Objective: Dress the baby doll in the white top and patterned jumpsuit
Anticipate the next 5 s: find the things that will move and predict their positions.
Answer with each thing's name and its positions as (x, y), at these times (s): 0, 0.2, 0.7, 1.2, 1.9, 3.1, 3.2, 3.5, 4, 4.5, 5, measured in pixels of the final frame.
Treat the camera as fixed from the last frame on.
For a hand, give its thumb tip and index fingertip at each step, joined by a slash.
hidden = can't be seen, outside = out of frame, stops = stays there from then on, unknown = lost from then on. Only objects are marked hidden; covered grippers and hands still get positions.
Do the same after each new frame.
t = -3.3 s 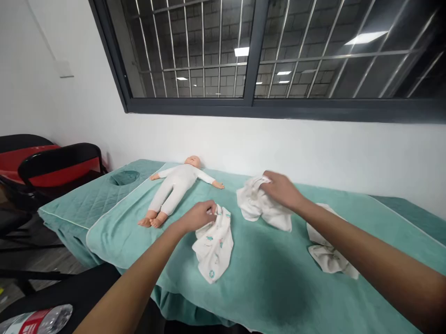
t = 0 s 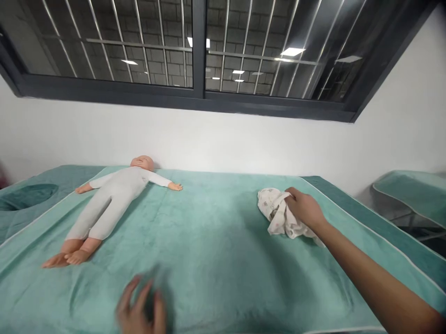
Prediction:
white baby top with small print: (280, 212) (279, 201) (233, 222) (206, 206) (183, 216) (183, 230) (198, 221) (210, 245) (213, 213) stops
patterned baby jumpsuit bottoms: hidden hidden hidden (237, 232) (244, 236) (304, 221) stops
left hand: (167, 279)/(164, 267) (222, 236)/(217, 223) (222, 210)/(224, 212) (172, 199)/(182, 190) (140, 187)/(143, 181) (112, 213)/(124, 204) (120, 216)/(130, 208) (156, 214)/(158, 209) (181, 187)/(178, 184) (200, 199)/(196, 189) (198, 197)/(195, 191)
right hand: (289, 196)/(284, 198) (280, 178)/(275, 177) (238, 219)/(240, 209) (270, 198)/(263, 190) (233, 245)/(224, 230) (244, 199)/(232, 194) (254, 198)/(245, 194) (255, 207)/(260, 215) (236, 189)/(237, 188) (214, 197)/(220, 187) (214, 197)/(218, 189)

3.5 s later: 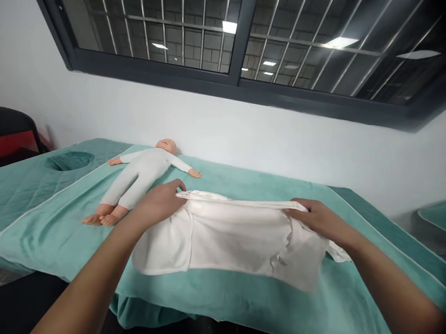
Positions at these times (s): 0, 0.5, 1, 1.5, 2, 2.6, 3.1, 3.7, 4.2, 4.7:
white baby top with small print: (233, 237) (230, 207) (226, 206) (225, 206) (227, 204) (227, 205) stops
left hand: (184, 196)/(184, 191) (203, 175)/(200, 172) (218, 190)/(216, 179) (217, 188)/(214, 181) (207, 217)/(214, 209) (189, 215)/(193, 219) (172, 196)/(169, 192) (170, 181)/(171, 179) (180, 184)/(183, 182) (179, 186)/(178, 183)
right hand: (286, 208)/(288, 218) (258, 187)/(259, 186) (233, 191)/(240, 182) (232, 191)/(237, 184) (247, 237)/(244, 219) (270, 225)/(264, 224) (286, 198)/(285, 197) (273, 203)/(269, 198) (273, 202)/(271, 199) (283, 204)/(286, 202)

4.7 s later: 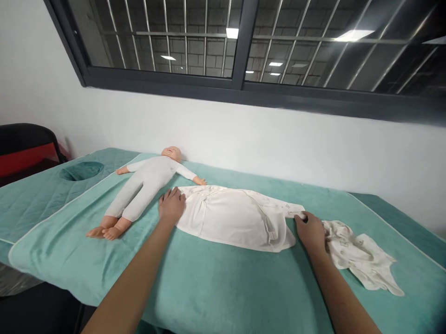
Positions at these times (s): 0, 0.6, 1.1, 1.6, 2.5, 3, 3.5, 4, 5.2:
baby doll: (152, 176) (152, 176) (152, 176) (152, 176) (151, 171) (147, 169) (210, 186) (242, 213) (243, 215)
white baby top with small print: (234, 218) (231, 217) (231, 218) (232, 218) (218, 219) stops
left hand: (182, 195)/(182, 192) (182, 198)/(183, 193) (182, 197)/(183, 192) (181, 195)/(180, 189) (137, 171)/(150, 181) (130, 170)/(145, 175) (194, 192)/(203, 192) (226, 215)/(231, 220) (199, 186)/(197, 190)
right hand: (296, 215)/(299, 213) (309, 217)/(309, 212) (302, 217)/(305, 207) (288, 213)/(287, 209) unknown

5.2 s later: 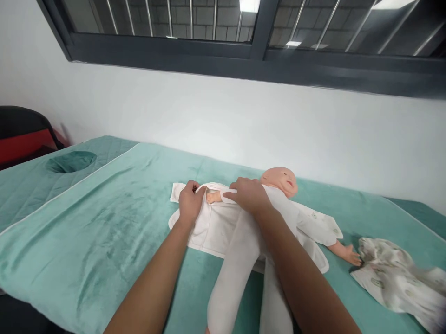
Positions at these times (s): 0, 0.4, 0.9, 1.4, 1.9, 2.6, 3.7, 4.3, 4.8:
baby doll: (259, 227) (259, 228) (260, 221) (242, 224) (244, 228) (236, 213) (234, 217) (236, 233) (236, 233)
white baby top with small print: (222, 227) (223, 226) (220, 225) (267, 241) (277, 248) (286, 247) (320, 252) (283, 240) (260, 244)
left hand: (204, 187)/(201, 191) (211, 191)/(206, 186) (204, 193)/(199, 194) (223, 188)/(225, 186) (250, 198)/(246, 194) (286, 205)/(292, 199) (276, 207)/(277, 197) (232, 185)/(237, 185) (210, 238)/(205, 247)
right hand: (226, 192)/(232, 194) (260, 179)/(259, 190) (284, 206)/(275, 217) (261, 220)/(257, 210) (264, 216)/(254, 207) (263, 228)/(250, 208) (327, 212)/(315, 198) (295, 231)/(280, 223) (261, 250)/(268, 266)

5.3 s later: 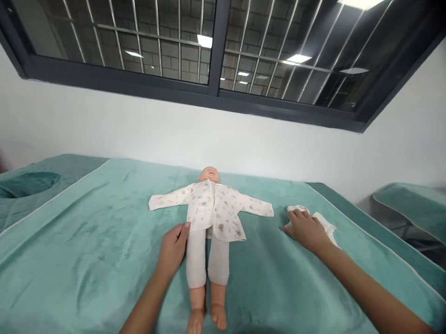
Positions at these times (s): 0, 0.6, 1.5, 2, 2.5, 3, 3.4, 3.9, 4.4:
patterned baby jumpsuit bottoms: (315, 225) (247, 243) (223, 275) (228, 287) outside outside (214, 301) (214, 276) (199, 290)
left hand: (190, 224)/(182, 241) (237, 245)/(233, 233) (215, 228)/(225, 228) (228, 265)/(233, 248) (209, 327)/(228, 308) (223, 300)/(222, 305) (218, 247)/(219, 246) (216, 227)/(216, 222) (192, 234)/(189, 228)
right hand: (285, 229)/(286, 222) (250, 208)/(248, 208) (240, 263)/(222, 255) (250, 242)/(226, 243) unknown

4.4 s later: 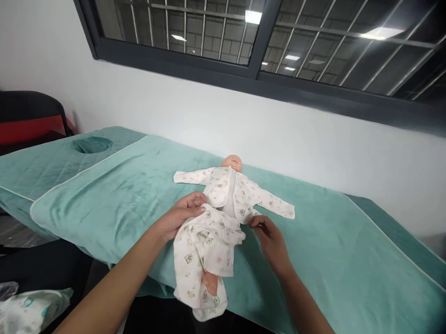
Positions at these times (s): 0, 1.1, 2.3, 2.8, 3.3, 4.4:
patterned baby jumpsuit bottoms: (206, 255) (212, 251) (210, 249) (200, 282) (198, 279) (206, 247)
left hand: (207, 207)/(205, 203) (216, 230)/(218, 224) (211, 224)/(215, 216) (181, 268)/(181, 259) (190, 266)/(198, 250) (192, 215)/(193, 218)
right hand: (253, 224)/(253, 226) (218, 214)/(210, 217) (212, 229)/(204, 224) (203, 252)/(207, 250) (201, 252)/(203, 247) (222, 219)/(218, 217)

